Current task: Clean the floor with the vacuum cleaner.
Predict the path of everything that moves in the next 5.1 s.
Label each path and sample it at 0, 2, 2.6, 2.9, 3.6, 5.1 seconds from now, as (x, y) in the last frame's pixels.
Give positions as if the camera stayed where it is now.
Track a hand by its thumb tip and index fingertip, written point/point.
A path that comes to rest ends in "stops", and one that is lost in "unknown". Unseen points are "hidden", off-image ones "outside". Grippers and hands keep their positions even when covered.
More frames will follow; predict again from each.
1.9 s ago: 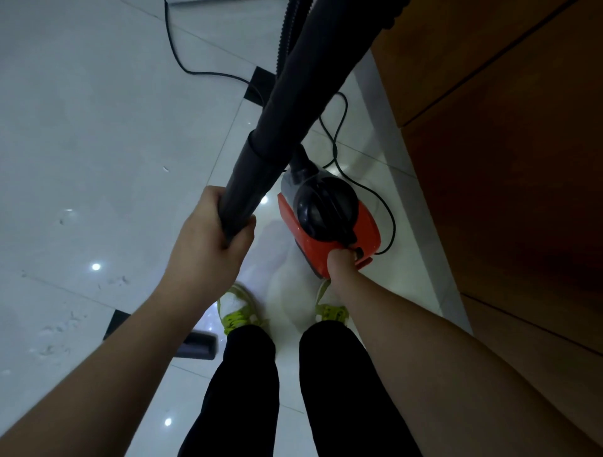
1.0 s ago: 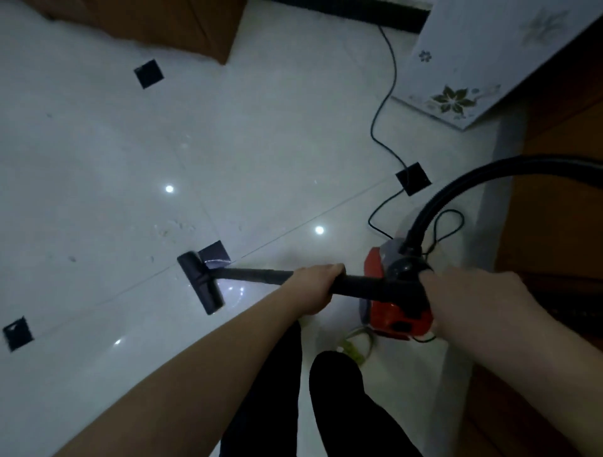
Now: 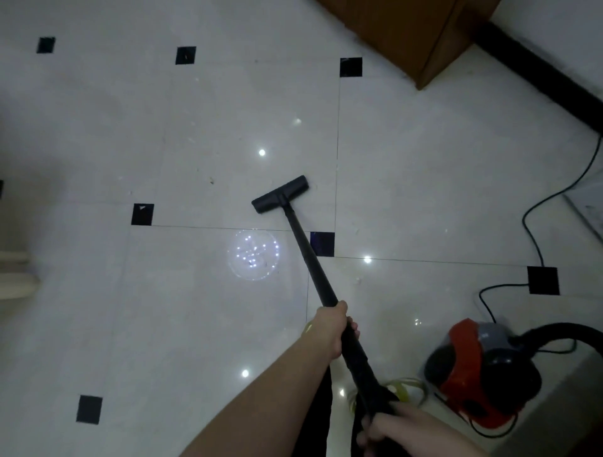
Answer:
black vacuum wand with floor nozzle: (316, 269) (435, 267) (511, 328) (517, 357) (468, 397) outside
left hand: (346, 306)/(349, 315) (433, 302)/(422, 306) (509, 389)/(494, 386) (512, 404)/(497, 405) (463, 450)/outside outside
right hand: (320, 385)/(317, 385) (436, 386)/(430, 404) outside outside outside outside

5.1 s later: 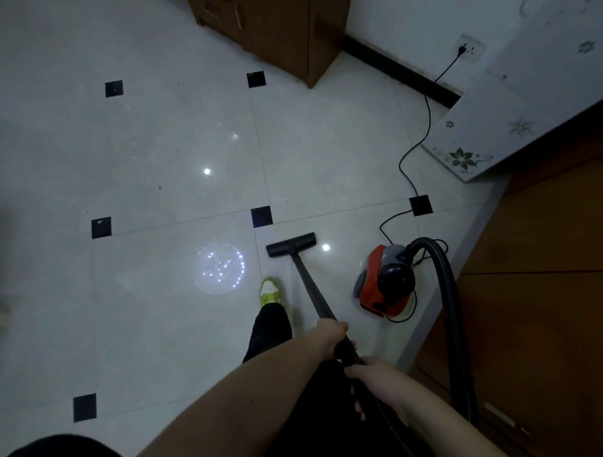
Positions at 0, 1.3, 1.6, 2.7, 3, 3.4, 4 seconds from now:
black vacuum wand with floor nozzle: (316, 296) (315, 232) (331, 210) (293, 193) (265, 175) (238, 166) (250, 174)
left hand: (345, 327)/(337, 328) (337, 272)/(330, 276) (353, 244)/(351, 250) (321, 219)/(318, 227) (293, 200)/(291, 210) (268, 190)/(267, 200) (284, 203)/(284, 209)
right hand: (346, 371)/(343, 376) (326, 290)/(324, 296) (347, 260)/(344, 266) (317, 233)/(316, 243) (279, 209)/(280, 215) (249, 195)/(251, 202) (267, 207)/(272, 216)

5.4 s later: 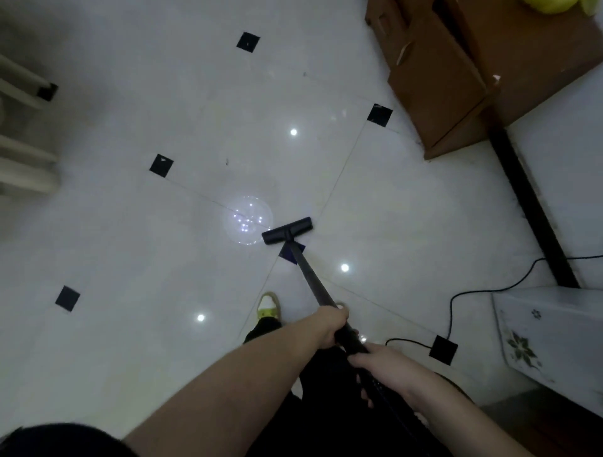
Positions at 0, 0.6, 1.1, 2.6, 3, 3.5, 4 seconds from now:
black vacuum wand with floor nozzle: (316, 285) (248, 274) (208, 301) (189, 387) (217, 393) (206, 428) outside
left hand: (348, 315)/(344, 322) (280, 295)/(277, 299) (243, 316)/(243, 320) (239, 382)/(242, 382) (270, 389)/(272, 389) (260, 412)/(264, 417) (212, 440)/(214, 443)
right hand: (349, 359)/(347, 361) (267, 333)/(269, 339) (219, 364)/(225, 368) (222, 448)/(232, 445) (266, 456)/(269, 455) outside outside

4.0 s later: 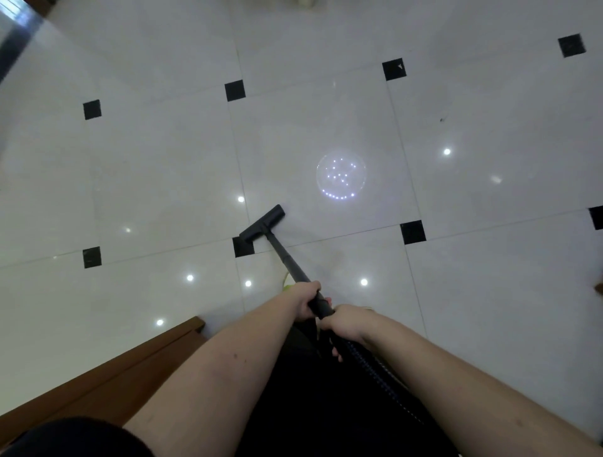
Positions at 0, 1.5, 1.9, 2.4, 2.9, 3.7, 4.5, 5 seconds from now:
black vacuum wand with floor nozzle: (291, 266) (368, 182) (406, 178) (491, 174) (520, 145) (543, 85) (533, 103) (524, 88)
left hand: (321, 288)/(319, 291) (378, 235)/(375, 240) (401, 227)/(395, 232) (474, 215)/(471, 218) (496, 185)/(487, 189) (516, 127)/(505, 132) (503, 151)/(499, 154) (497, 140)/(496, 142)
right hand: (325, 328)/(323, 334) (368, 242)/(363, 247) (383, 229)/(377, 235) (472, 218)/(462, 223) (497, 183)/(494, 188) (522, 103)/(509, 119) (514, 145)/(513, 144) (516, 138)/(517, 134)

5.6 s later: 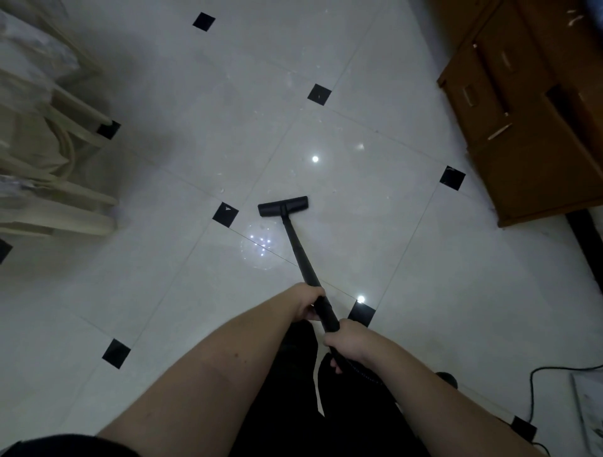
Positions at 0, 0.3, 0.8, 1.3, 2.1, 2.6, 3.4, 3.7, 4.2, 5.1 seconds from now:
black vacuum wand with floor nozzle: (304, 264) (310, 281) (289, 301) (224, 258) (219, 229) (231, 216) (191, 167) (179, 150) (176, 151) (273, 225)
left hand: (324, 296)/(324, 296) (338, 319)/(338, 320) (327, 331)/(329, 333) (259, 289)/(260, 288) (251, 256)/(252, 256) (266, 242)/(266, 240) (225, 195)/(227, 196) (209, 176)/(211, 175) (205, 176)/(206, 174) (298, 265)/(298, 266)
right hand: (329, 341)/(328, 344) (345, 365)/(344, 367) (347, 377)/(344, 380) (253, 323)/(256, 326) (247, 283)/(250, 288) (272, 265)/(274, 272) (213, 205)/(215, 207) (196, 184)/(197, 187) (194, 187)/(198, 193) (291, 299)/(289, 300)

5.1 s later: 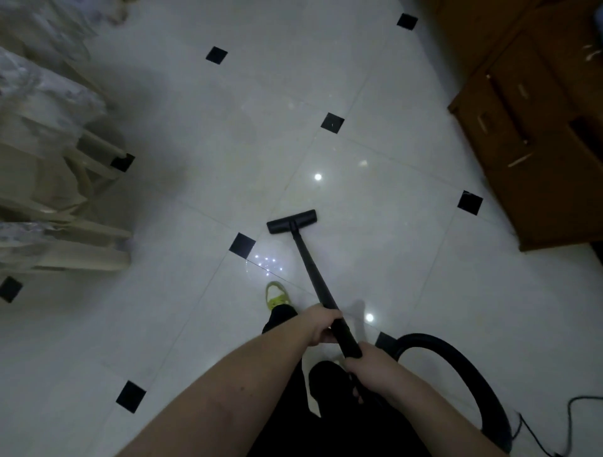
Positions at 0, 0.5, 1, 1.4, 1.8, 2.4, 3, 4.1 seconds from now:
black vacuum wand with floor nozzle: (316, 275) (382, 310) (384, 271) (387, 249) (402, 266) (451, 240) (471, 246) (452, 138)
left hand: (341, 315)/(340, 316) (399, 361)/(397, 359) (391, 312)/(384, 310) (388, 292)/(380, 291) (398, 322)/(389, 318) (438, 278)/(429, 277) (463, 289)/(459, 290) (449, 177)/(438, 183)
right hand: (348, 364)/(345, 363) (410, 422)/(403, 420) (392, 348)/(386, 350) (382, 317)/(378, 319) (381, 343)/(382, 346) (437, 294)/(429, 300) (477, 313)/(468, 320) (457, 176)/(451, 183)

